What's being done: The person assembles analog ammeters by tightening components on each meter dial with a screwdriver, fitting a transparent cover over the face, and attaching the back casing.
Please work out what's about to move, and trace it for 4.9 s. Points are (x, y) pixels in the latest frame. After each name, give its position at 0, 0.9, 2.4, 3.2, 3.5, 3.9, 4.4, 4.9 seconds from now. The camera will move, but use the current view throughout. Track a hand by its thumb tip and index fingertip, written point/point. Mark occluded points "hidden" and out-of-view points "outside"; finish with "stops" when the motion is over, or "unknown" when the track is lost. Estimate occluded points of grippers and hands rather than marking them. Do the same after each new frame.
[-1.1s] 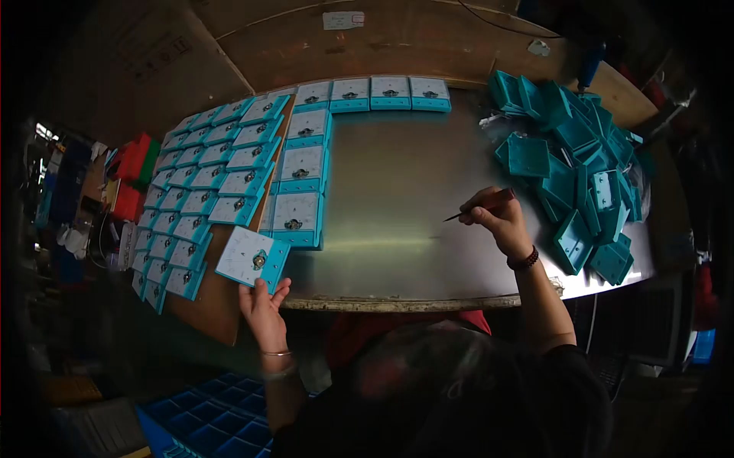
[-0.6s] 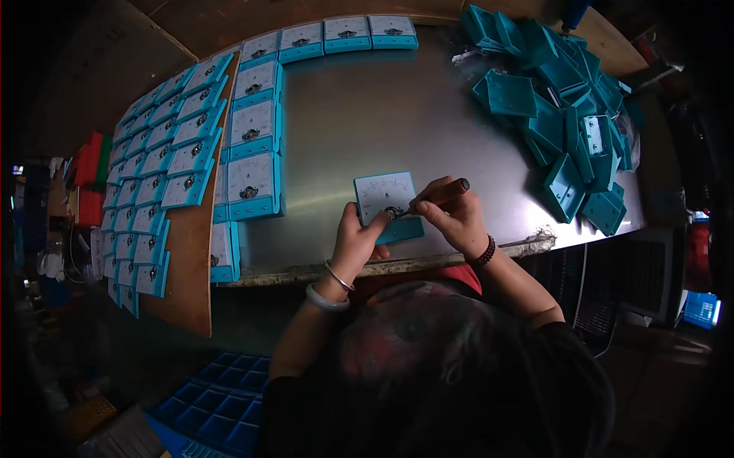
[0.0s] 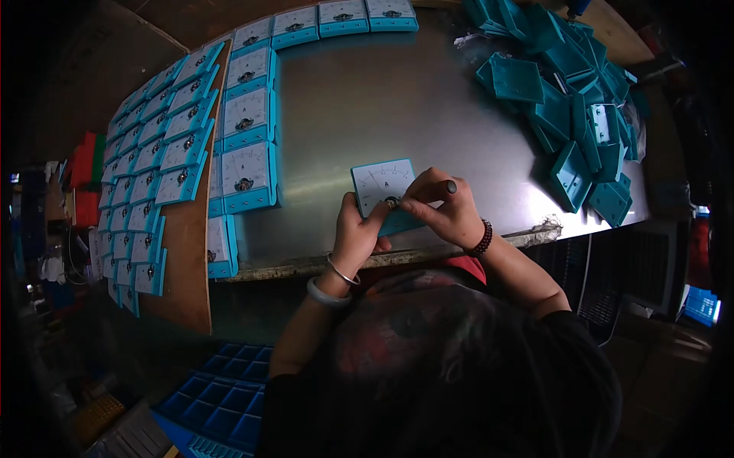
teal ammeter with white dial: (387, 195) (392, 196) (365, 206) (364, 204) (362, 204) (362, 205) (363, 209) (384, 216)
red-handled screwdriver: (434, 191) (424, 54) (408, 149) (398, 144) (397, 133) (387, 185) (406, 166) (437, 199)
transparent plastic cover: hidden (452, 46) (370, 141) (369, 132) (371, 132) (361, 193) (359, 198) (381, 203)
left hand: (383, 201)/(373, 204) (386, 203)/(375, 205) (359, 213)/(348, 217) (354, 215)/(351, 216) (352, 216)/(347, 213) (357, 221)/(349, 208) (344, 222)/(347, 218) (354, 235)/(364, 220)
right hand: (404, 205)/(413, 196) (424, 74)/(434, 67) (393, 161)/(399, 153) (399, 169)/(393, 135) (391, 159)/(396, 124) (400, 213)/(378, 178) (395, 183)/(385, 154) (396, 235)/(383, 210)

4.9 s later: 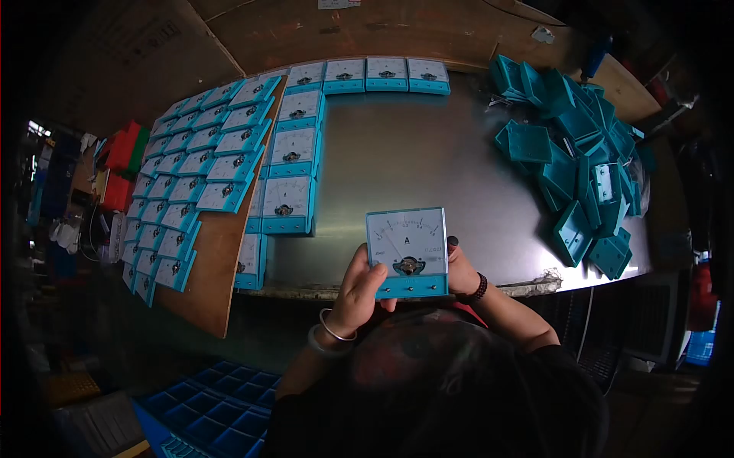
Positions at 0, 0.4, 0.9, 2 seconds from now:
teal ammeter with white dial: (407, 253) (409, 255) (408, 240) (382, 242)
red-handled screwdriver: (452, 244) (456, 250) (454, 238) (481, 192)
transparent plastic cover: (406, 242) (408, 243) (406, 229) (370, 233)
teal plastic back casing: (529, 143) (529, 143) (529, 143) (451, 198)
left hand: (383, 264)/(391, 254) (385, 265)/(393, 255) (389, 254)/(386, 239) (384, 254)/(371, 213)
right hand: (414, 271)/(406, 249) (415, 269)/(408, 250) (432, 247)/(431, 247) (472, 209)/(482, 185)

